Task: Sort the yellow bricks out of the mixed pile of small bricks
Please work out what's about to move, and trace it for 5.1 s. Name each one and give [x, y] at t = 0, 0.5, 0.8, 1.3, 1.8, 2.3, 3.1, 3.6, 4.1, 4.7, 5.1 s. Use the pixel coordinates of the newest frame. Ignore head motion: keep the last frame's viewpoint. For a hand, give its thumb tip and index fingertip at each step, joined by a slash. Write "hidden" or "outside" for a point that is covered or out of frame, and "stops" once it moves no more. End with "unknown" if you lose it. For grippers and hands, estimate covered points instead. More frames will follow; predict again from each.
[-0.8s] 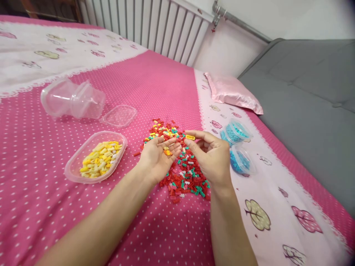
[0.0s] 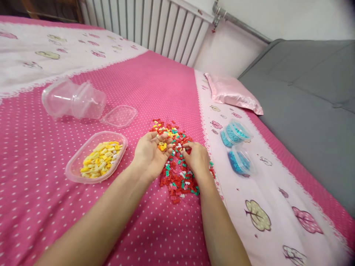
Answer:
pale yellow brick: hidden hidden [190, 141] [201, 127] hidden hidden hidden hidden hidden hidden hidden
right hand: [183, 150]/[183, 147] [187, 152]/[184, 150] [192, 142]/[190, 137] [204, 130]/[203, 124] [187, 142]/[184, 136] [180, 152]/[180, 148] [190, 146]/[189, 142] [195, 139]/[192, 134] [183, 139]/[184, 124] [185, 157]/[175, 160] [178, 151]/[174, 149]

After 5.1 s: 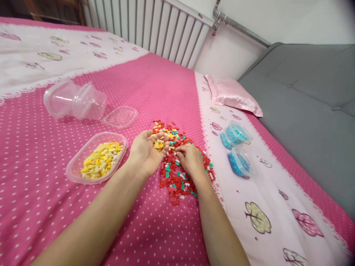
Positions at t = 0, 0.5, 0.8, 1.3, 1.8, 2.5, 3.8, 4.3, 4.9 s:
first handful of yellow bricks: [159, 145] [158, 144] [158, 145] [161, 147] [166, 149] [154, 141] [160, 147] [107, 120] [72, 137]
pale yellow brick: hidden hidden [180, 150] [197, 131] [182, 135] hidden hidden hidden hidden
left hand: [154, 133]/[160, 131] [154, 133]/[161, 132] [153, 133]/[160, 132] [157, 136]/[164, 135] [162, 138]/[172, 136] [148, 131]/[155, 129] [158, 137]/[162, 133] [104, 101]/[105, 89] [63, 120]/[69, 114]
right hand: [178, 152]/[174, 150] [176, 155]/[174, 154] [182, 152]/[180, 151] [198, 133]/[198, 132] [193, 135]/[197, 126] [175, 152]/[172, 149] [183, 141]/[181, 135] [177, 145]/[175, 142] [209, 199]/[206, 191]

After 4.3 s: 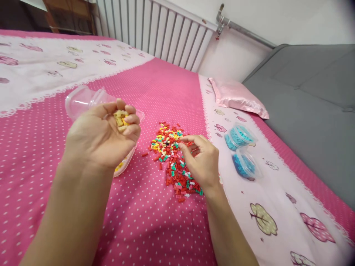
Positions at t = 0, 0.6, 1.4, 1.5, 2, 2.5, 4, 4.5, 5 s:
first handful of yellow bricks: [122, 120] [92, 135] hidden hidden hidden hidden hidden hidden hidden
left hand: [120, 104]/[122, 93] [85, 120]/[91, 115] [9, 201]/[17, 170] [4, 204]/[13, 172] outside outside unknown
right hand: [183, 144]/[180, 141] [213, 196]/[211, 189] outside/[274, 257] outside/[274, 257] outside/[276, 257] outside outside/[277, 257] outside/[277, 254] outside/[272, 255]

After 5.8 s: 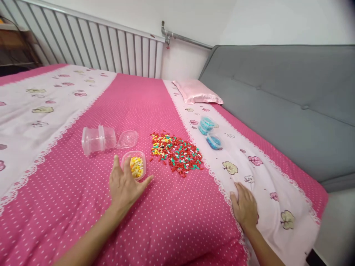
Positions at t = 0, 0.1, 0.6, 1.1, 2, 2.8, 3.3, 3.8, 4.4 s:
clear tub of yellow bricks: [135, 166] [135, 166] [133, 163] [137, 159] [156, 143] [186, 130] [190, 132] stops
left hand: [151, 176]/[129, 157] [149, 175]/[132, 160] [142, 171]/[125, 155] [138, 168]/[127, 148] [155, 144]/[150, 127] [141, 135]/[146, 136] stops
right hand: [232, 193]/[236, 183] [232, 193]/[235, 183] [231, 193]/[234, 183] [230, 193]/[234, 184] [156, 145]/[153, 122] [171, 128]/[180, 121] [151, 143]/[153, 137] [166, 136]/[164, 134] [166, 138]/[163, 137]

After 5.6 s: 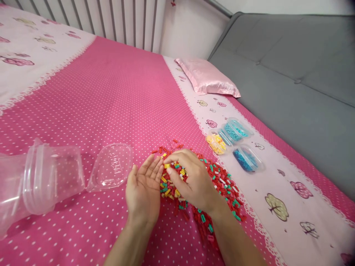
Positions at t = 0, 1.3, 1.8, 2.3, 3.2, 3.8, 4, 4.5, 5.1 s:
second handful of yellow bricks: [166, 166] [142, 178] [142, 179] [143, 179] [169, 175] [158, 172] stops
pinch of yellow bricks: hidden hidden [160, 160] [160, 159] [181, 174] hidden hidden hidden hidden
left hand: [138, 164]/[152, 155] [137, 172]/[142, 171] [138, 172]/[142, 170] [138, 172]/[142, 171] [151, 163]/[173, 155] [137, 162]/[156, 152] [136, 162]/[156, 153] [138, 162]/[156, 153] [139, 162]/[159, 155]
right hand: [171, 168]/[163, 163] [173, 163]/[164, 153] [162, 164]/[158, 159] [162, 163]/[156, 158] [183, 177]/[174, 168] [208, 159]/[201, 150] [192, 159]/[186, 155] [196, 163]/[188, 156] [194, 163]/[189, 157]

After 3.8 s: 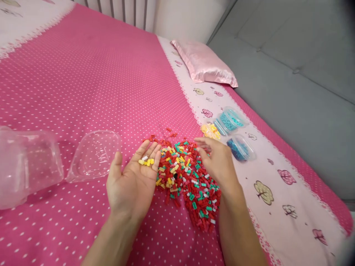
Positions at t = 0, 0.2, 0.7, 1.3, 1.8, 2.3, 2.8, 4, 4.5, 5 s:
second handful of yellow bricks: [146, 161] [145, 161] [146, 162] [147, 163] [148, 164] [160, 169] [139, 170] [139, 170] [141, 170] [142, 170]
pinch of pale yellow bricks: hidden hidden hidden [184, 150] [188, 144] hidden hidden hidden hidden hidden
left hand: [121, 151]/[145, 141] [120, 150]/[144, 141] [123, 151]/[144, 142] [125, 151]/[148, 143] [127, 151]/[148, 144] [146, 155]/[165, 148] [130, 158]/[140, 158] [132, 158]/[141, 160] [133, 158]/[142, 160] [135, 157]/[145, 159]
right hand: [200, 149]/[193, 139] [184, 149]/[179, 144] [188, 153]/[181, 145] [187, 153]/[181, 147] [188, 147]/[186, 139] [170, 173]/[160, 161] [203, 161]/[194, 158] [193, 156]/[192, 152] [200, 150]/[197, 143] [197, 162]/[192, 163]

